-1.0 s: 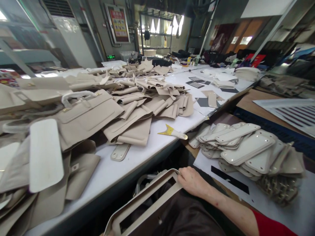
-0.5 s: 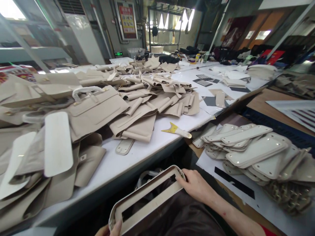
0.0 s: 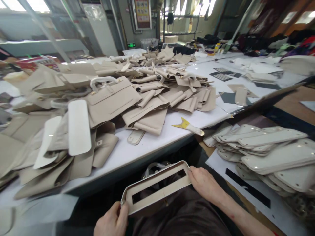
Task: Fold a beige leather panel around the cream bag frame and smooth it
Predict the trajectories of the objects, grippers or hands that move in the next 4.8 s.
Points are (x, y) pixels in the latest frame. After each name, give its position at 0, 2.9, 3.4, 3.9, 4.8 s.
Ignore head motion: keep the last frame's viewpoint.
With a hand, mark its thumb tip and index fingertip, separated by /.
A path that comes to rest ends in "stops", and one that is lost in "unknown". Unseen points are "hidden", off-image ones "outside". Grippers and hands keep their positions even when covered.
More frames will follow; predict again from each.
beige leather handbag shell: (157, 188) hidden hidden hidden (155, 196)
bag lining with cream base panel: (78, 127) (78, 127) (85, 133) (99, 133) (159, 125)
bag lining with cream base panel: (47, 142) (3, 152) outside outside (52, 141)
left hand: (126, 204)/(126, 217) (13, 147)/(21, 150) (1, 154)/(9, 156) outside/(8, 157) (51, 140)/(31, 138)

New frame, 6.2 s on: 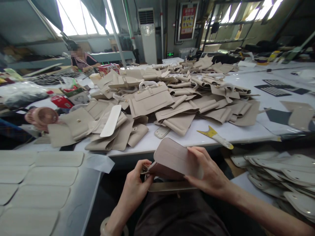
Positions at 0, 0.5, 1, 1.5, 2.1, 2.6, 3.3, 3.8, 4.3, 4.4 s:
beige leather handbag shell: (170, 187) (168, 185) (164, 193) (167, 187) (170, 184) (172, 182) (173, 180) (172, 175) stops
bag lining with cream base panel: (176, 161) (176, 170) (172, 181) (178, 180) (179, 177) stops
left hand: (153, 173)/(151, 166) (149, 175)/(147, 167) (141, 173)/(152, 168) (140, 175)/(152, 168) (141, 174)/(151, 168) (141, 173)/(151, 167) (143, 175)/(150, 168) (143, 174)/(150, 168) (146, 174)/(150, 167) (146, 174)/(151, 167)
right hand: (189, 173)/(188, 149) (189, 175)/(176, 159) (188, 192)/(170, 176) (190, 191)/(172, 175) (167, 178)/(168, 178) (155, 187)/(154, 184) (154, 186)/(152, 181) (151, 183)/(150, 181) (150, 185)/(149, 178) (151, 185)/(149, 177)

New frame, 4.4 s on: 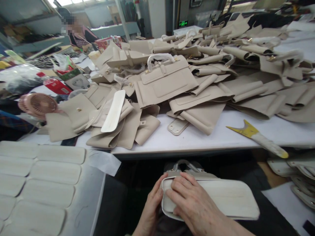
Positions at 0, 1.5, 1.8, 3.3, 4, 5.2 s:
beige leather handbag shell: (206, 202) (216, 200) (207, 193) (210, 194) (218, 209) (222, 204)
bag lining with cream base panel: (210, 198) (218, 200) (208, 194) (214, 198) (222, 208) (224, 204)
left hand: (161, 188)/(166, 176) (222, 211)/(241, 207) (259, 229)/(260, 205) outside/(267, 207) (257, 183)/(259, 188) (250, 184)/(253, 190)
right hand: (169, 210)/(167, 198) (255, 180)/(247, 186) (235, 174)/(222, 183) unknown

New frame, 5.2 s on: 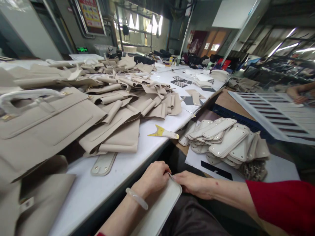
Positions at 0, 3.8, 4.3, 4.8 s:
beige leather handbag shell: (158, 211) outside outside (153, 232)
bag lining with cream base panel: (159, 210) (150, 230) outside (152, 225)
right hand: (170, 177)/(174, 187) (107, 232)/(108, 222) outside outside

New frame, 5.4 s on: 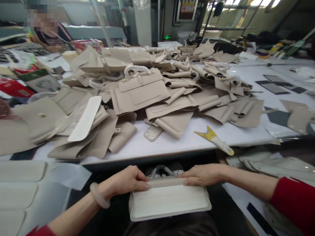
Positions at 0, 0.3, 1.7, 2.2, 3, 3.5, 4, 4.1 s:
beige leather handbag shell: (170, 195) (169, 194) (173, 190) (171, 190) (174, 215) (169, 211) (165, 208) (165, 209)
bag lining with cream base panel: (170, 201) (169, 199) (175, 195) (173, 196) (176, 219) (170, 215) (167, 212) (167, 213)
left hand: (148, 187)/(148, 190) (153, 186)/(147, 191) (201, 207)/(193, 214) (199, 207)/(192, 213) (200, 212)/(197, 219) (198, 216)/(195, 215) (185, 221)/(182, 221) (181, 221)/(178, 221)

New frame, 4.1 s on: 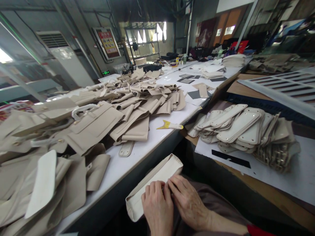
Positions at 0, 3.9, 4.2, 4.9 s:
beige leather handbag shell: (152, 187) (159, 164) (161, 159) (159, 169)
bag lining with cream base panel: (154, 188) (164, 165) (165, 161) (163, 171)
yellow scraper with white handle: (170, 126) (170, 126) (170, 126) (182, 131)
left hand: (165, 185)/(165, 188) (179, 140)/(187, 160) (178, 144)/(183, 162) (175, 163)/(186, 160)

